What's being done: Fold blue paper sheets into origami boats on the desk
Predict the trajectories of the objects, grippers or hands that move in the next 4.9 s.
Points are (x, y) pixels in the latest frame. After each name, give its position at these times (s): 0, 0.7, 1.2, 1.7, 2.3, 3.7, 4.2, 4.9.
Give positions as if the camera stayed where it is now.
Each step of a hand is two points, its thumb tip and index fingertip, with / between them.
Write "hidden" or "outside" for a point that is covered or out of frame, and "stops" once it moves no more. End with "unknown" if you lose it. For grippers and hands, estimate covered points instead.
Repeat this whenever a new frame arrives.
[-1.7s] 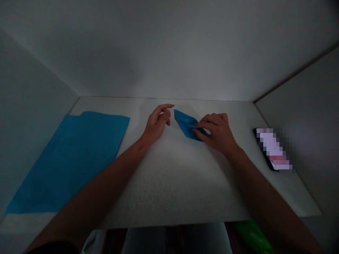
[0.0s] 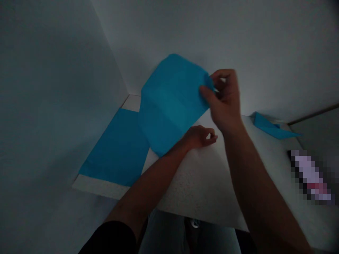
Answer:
blue origami paper: (174, 101) (224, 153) (216, 146) (227, 144) (219, 142) (219, 144) stops
left hand: (216, 136)/(210, 138) (212, 126)/(207, 113) (202, 149)/(202, 129) (207, 132)/(199, 131) (199, 137)/(198, 125) (201, 144)/(200, 124) (209, 150)/(212, 144) (205, 153)/(211, 148)
right hand: (199, 89)/(202, 81) (241, 131)/(248, 121) (223, 148)/(222, 132) (239, 136)/(237, 140) (227, 139)/(230, 126) (227, 143)/(219, 140) (221, 144)/(215, 138) (222, 161)/(216, 141)

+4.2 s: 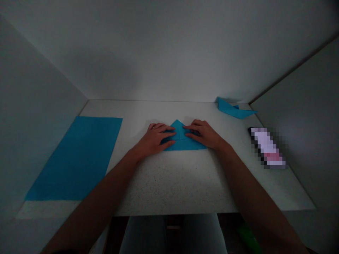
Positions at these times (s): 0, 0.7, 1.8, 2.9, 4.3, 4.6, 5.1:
blue origami paper: (179, 137) (179, 136) (178, 134) (175, 128) (176, 125) (175, 124) (174, 120)
left hand: (174, 143)/(178, 136) (170, 146)/(176, 140) (169, 136)/(168, 130) (164, 124)/(163, 125) (168, 134)/(170, 126) (162, 122)/(163, 123) (155, 116)/(150, 116)
right hand: (185, 134)/(181, 129) (187, 151)/(181, 132) (190, 139)/(190, 134) (186, 129)/(187, 124) (186, 130)/(185, 122) (187, 123)/(191, 121) (190, 119)/(195, 118)

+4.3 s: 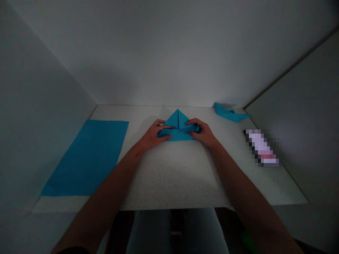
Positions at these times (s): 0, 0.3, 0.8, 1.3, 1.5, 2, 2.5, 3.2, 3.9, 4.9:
blue origami paper: (179, 127) (177, 126) (176, 123) (176, 121) (176, 120) (180, 120) (180, 131) (180, 131) (180, 134) (181, 130)
left hand: (171, 136)/(173, 128) (166, 125)/(166, 126) (159, 119)/(155, 119) (165, 123)/(156, 118) (158, 117)/(150, 115) (163, 125)/(160, 116) (162, 133)/(165, 132) (165, 134)/(162, 123) (166, 131)/(165, 125) (166, 124)/(164, 123)
right hand: (187, 131)/(187, 125) (188, 125)/(191, 124) (191, 122)/(195, 121) (190, 123)/(191, 118) (190, 123)/(189, 119) (195, 120)/(199, 110) (197, 131)/(193, 130) (191, 127)/(193, 120) (190, 128)/(193, 123) (197, 123)/(195, 121)

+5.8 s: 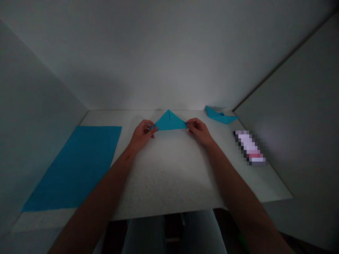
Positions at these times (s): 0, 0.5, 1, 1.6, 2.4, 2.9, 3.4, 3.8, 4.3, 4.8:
blue origami paper: (170, 121) (168, 122) (168, 120) (167, 121) (169, 127) (168, 135) (167, 141) (168, 141) (168, 141) (172, 144)
left hand: (159, 128)/(153, 126) (158, 130)/(155, 124) (154, 127)/(153, 121) (155, 125)/(153, 119) (156, 131)/(154, 130) (164, 138)/(162, 125) (161, 140)/(165, 133) (163, 142)/(161, 138) (160, 137)/(164, 131) (167, 149)/(169, 135)
right hand: (186, 125)/(187, 124) (183, 129)/(183, 124) (183, 127)/(183, 125) (184, 126)/(186, 127) (181, 130)/(183, 127) (175, 135)/(171, 126) (176, 140)/(171, 135) (178, 139)/(178, 140) (177, 136)/(174, 132) (177, 139)/(172, 136)

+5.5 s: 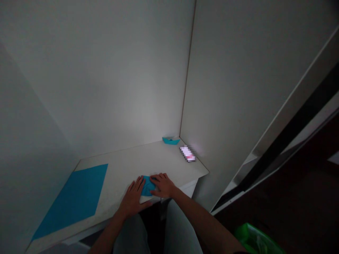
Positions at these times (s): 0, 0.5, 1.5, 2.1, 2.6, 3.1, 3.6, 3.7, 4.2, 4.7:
blue origami paper: (148, 186) (149, 192) (149, 178) (151, 183) (151, 184) (152, 181) (150, 181) (150, 181) (151, 179) (150, 178)
left hand: (150, 201)/(146, 180) (143, 195)/(147, 190) (147, 180)/(146, 180) (155, 188)/(151, 182) (150, 185)/(149, 175) (151, 181)/(151, 173) (152, 184)/(149, 173) (152, 185)/(149, 175) (145, 176)/(146, 179) (146, 179)/(143, 179)
right hand: (150, 195)/(148, 180) (154, 196)/(153, 191) (154, 179)/(157, 179) (151, 184)/(153, 182) (154, 184)/(153, 175) (154, 183)/(153, 175) (157, 180)/(154, 177) (156, 180)/(154, 176) (157, 173)/(159, 177) (158, 174)/(162, 174)

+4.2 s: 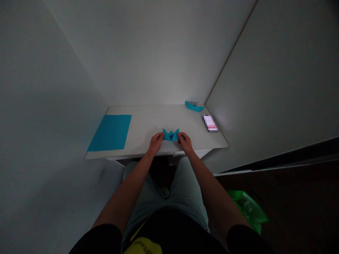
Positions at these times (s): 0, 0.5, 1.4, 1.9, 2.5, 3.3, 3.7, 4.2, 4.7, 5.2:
blue origami paper: (171, 136) (169, 135) (166, 137) (163, 138) (176, 121) (190, 109) stops
blue origami paper: (111, 132) (111, 132) (111, 132) (111, 132) (111, 132) (111, 132) (111, 132) (142, 137) (169, 138) (163, 130)
left hand: (164, 133)/(164, 135) (165, 135)/(162, 135) (152, 128)/(157, 132) (149, 126)/(155, 131) (155, 134)/(153, 132) (160, 136)/(154, 129) (146, 133)/(140, 127) (145, 156)/(148, 145) (165, 140)/(157, 121) (150, 128)/(150, 131)
right hand: (177, 133)/(177, 137) (177, 134)/(180, 135) (178, 134)/(176, 139) (172, 141)/(171, 136) (185, 130)/(182, 129) (190, 116)/(189, 113) (171, 140)/(170, 137) (166, 147)/(166, 137) (173, 138)/(171, 137) (172, 127)/(171, 126)

